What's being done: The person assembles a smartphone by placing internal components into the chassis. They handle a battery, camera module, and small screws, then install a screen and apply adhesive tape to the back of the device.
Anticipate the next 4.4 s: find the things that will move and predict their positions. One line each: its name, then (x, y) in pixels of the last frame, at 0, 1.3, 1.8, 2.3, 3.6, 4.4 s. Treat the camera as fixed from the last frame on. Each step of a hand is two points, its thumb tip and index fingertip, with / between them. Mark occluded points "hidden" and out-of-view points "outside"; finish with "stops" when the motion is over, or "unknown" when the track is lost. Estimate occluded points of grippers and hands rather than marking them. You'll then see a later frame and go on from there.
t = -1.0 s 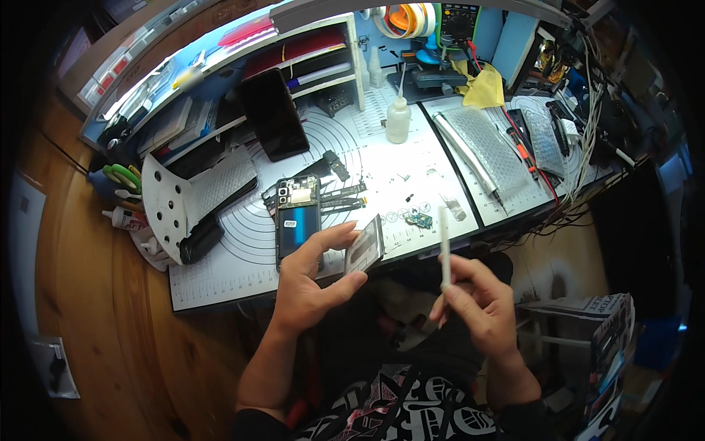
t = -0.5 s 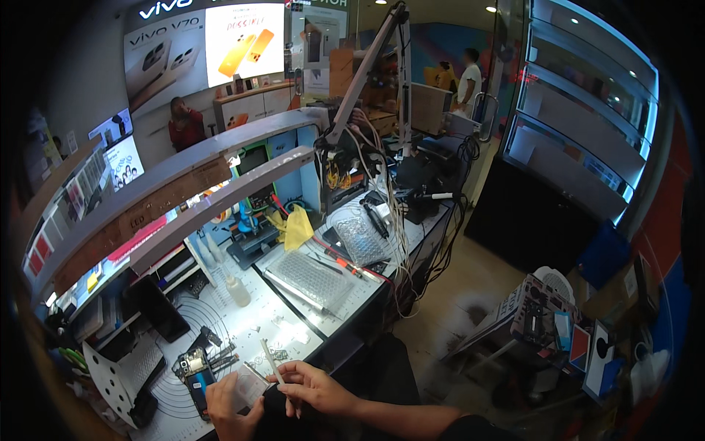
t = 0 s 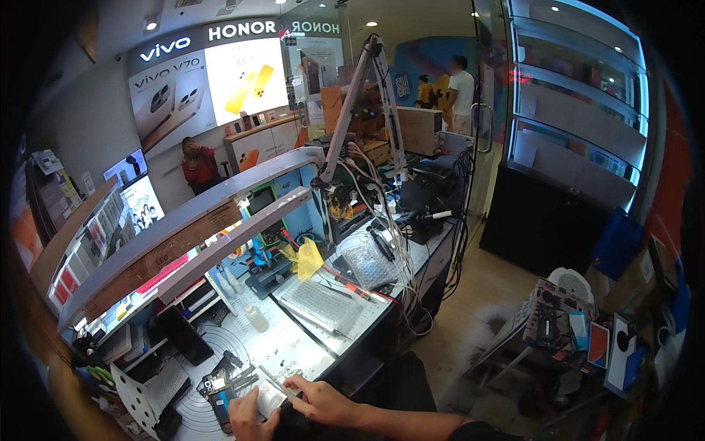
flat silver phone battery: (269, 399) (260, 400) (257, 403) (252, 405) hidden (255, 412)
white-handled craft knife: (275, 383) (269, 402) (259, 379) (253, 381) (254, 404) (255, 396)
left hand: (273, 414)/(255, 394) (280, 419)/(236, 393) (279, 419)/(223, 392) (279, 418)/(214, 393) (273, 417)/(218, 389) (275, 418)/(221, 389)
right hand: (290, 399)/(286, 385) (295, 404)/(276, 394) (259, 389)/(256, 387) (253, 395)/(250, 391) (254, 409)/(251, 405) (259, 407)/(255, 404)

